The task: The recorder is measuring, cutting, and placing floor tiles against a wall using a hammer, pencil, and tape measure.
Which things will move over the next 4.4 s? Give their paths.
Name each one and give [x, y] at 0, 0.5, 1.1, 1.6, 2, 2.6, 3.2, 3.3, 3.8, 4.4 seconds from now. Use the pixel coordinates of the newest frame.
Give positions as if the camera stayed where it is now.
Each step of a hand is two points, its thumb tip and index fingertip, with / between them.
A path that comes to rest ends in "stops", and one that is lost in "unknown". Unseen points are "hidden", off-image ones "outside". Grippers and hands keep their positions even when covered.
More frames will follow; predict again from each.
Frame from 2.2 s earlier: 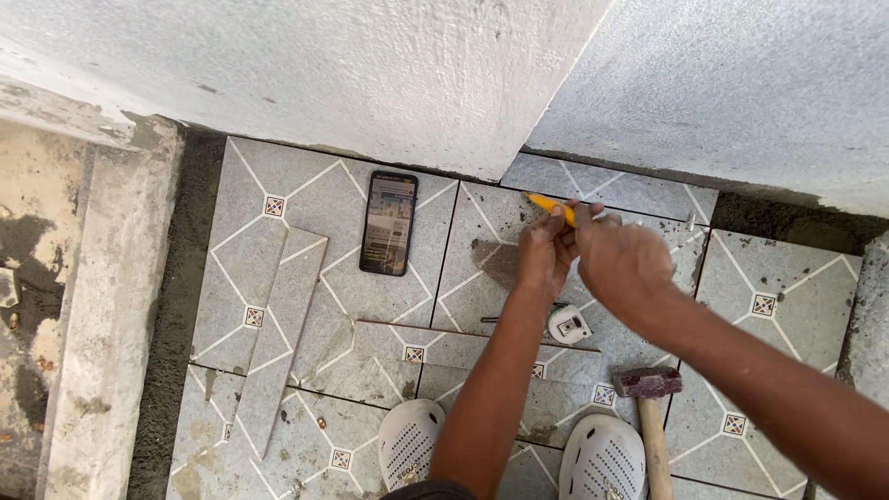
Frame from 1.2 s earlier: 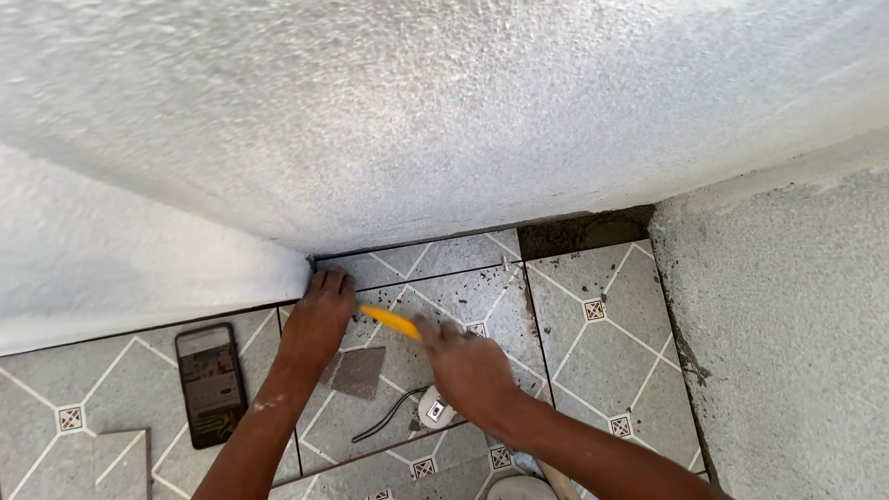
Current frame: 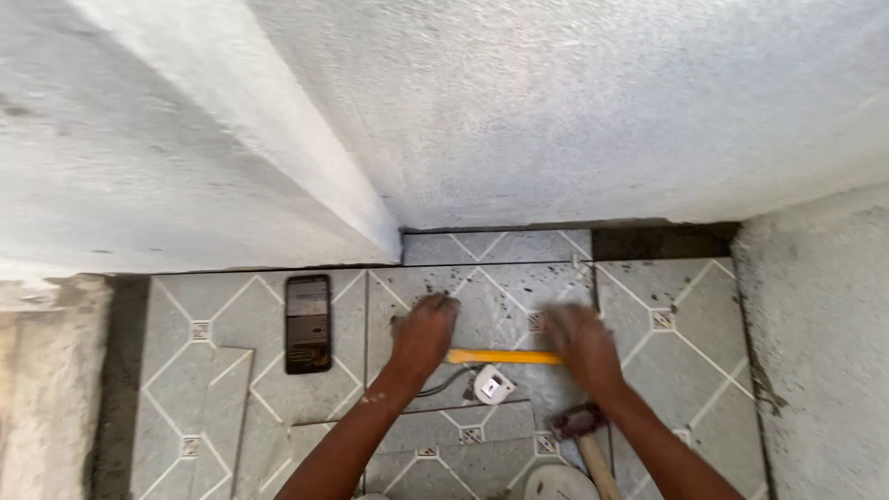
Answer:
long narrow gray patterned tile strip: [414, 435] [414, 435] [414, 435] [414, 435] [403, 445] [471, 409] [609, 255] [615, 251] [615, 249] [575, 333]
left hand: [448, 314]/[450, 309] [471, 291]/[464, 290] [456, 321]/[446, 316] [297, 393]/[309, 384] [326, 494]/[321, 444] [419, 412]/[439, 359] [584, 275]/[595, 232] [585, 270]/[595, 231] [580, 261]/[592, 223] [525, 362]/[526, 312]
right hand: [543, 328]/[548, 317] [561, 263]/[567, 267] [565, 260]/[569, 264] [548, 315]/[550, 300] [477, 465]/[475, 435] [562, 406]/[541, 401] [684, 269]/[676, 268] [686, 265]/[676, 267] [682, 260]/[675, 264] [651, 318]/[640, 319]

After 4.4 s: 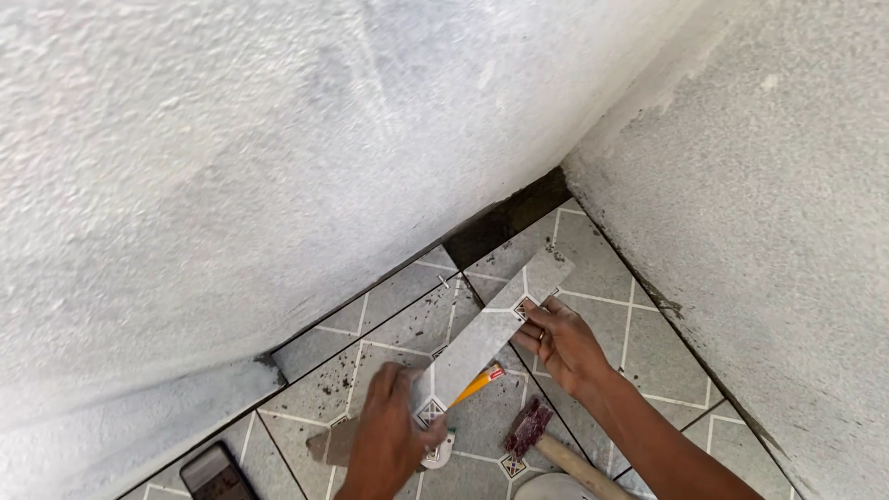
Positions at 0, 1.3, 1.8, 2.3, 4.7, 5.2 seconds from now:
long narrow gray patterned tile strip: [479, 349] [647, 330] [583, 224] [549, 206] hidden hidden
left hand: [436, 420]/[414, 369] [555, 350]/[559, 342] [540, 392]/[546, 383] [521, 403]/[525, 397] unknown
right hand: [524, 301]/[522, 303] [611, 351]/[592, 275] [579, 257]/[540, 221] [560, 243]/[516, 213] [548, 214]/[558, 177] [538, 223]/[554, 179]

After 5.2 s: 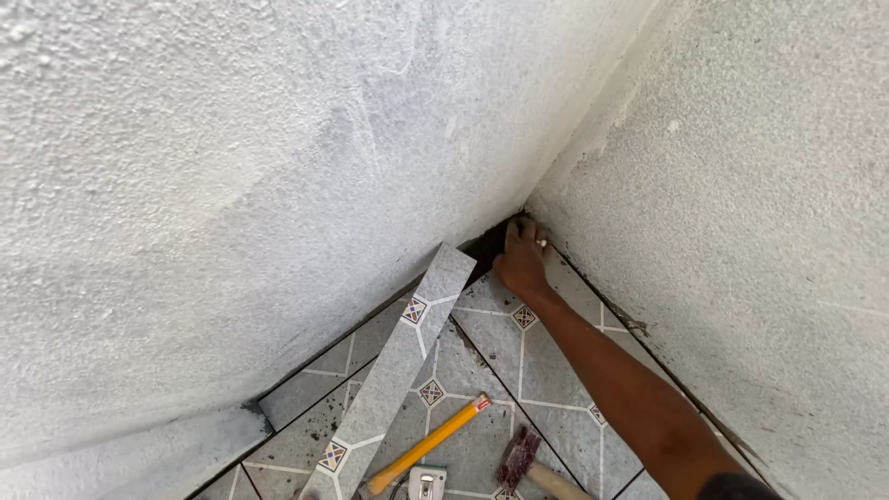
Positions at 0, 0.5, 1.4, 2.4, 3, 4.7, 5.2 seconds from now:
long narrow gray patterned tile strip: hidden [441, 337] [445, 285] [444, 293] [447, 297] hidden hidden
white and green tape measure: [426, 483] [426, 483] [426, 483] [426, 483] [426, 483] outside outside
right hand: [505, 262]/[515, 221] [499, 293]/[480, 299] [494, 263]/[491, 267] [493, 274]/[488, 280] [496, 278]/[490, 282] outside outside

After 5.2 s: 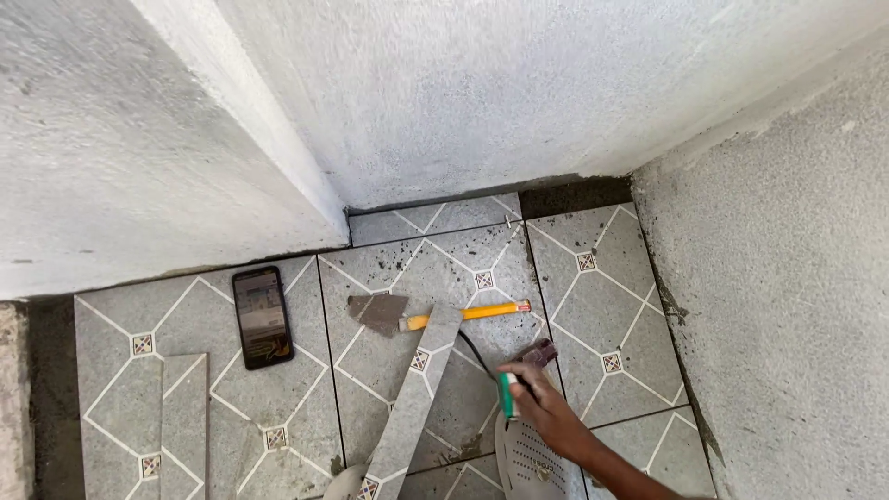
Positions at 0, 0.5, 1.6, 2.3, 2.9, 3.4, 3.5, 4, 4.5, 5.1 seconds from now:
white and green tape measure: [510, 394] [448, 429] [480, 280] [520, 230] [509, 234] [509, 234] [509, 235] [484, 239] outside outside
right hand: [507, 388]/[496, 379] [447, 413]/[440, 426] [608, 250]/[593, 255] [620, 211]/[613, 222] [610, 212]/[614, 220] [607, 214]/[608, 222] [609, 214]/[608, 221] [605, 202]/[604, 210] [403, 423]/[379, 386] [396, 426]/[378, 419]

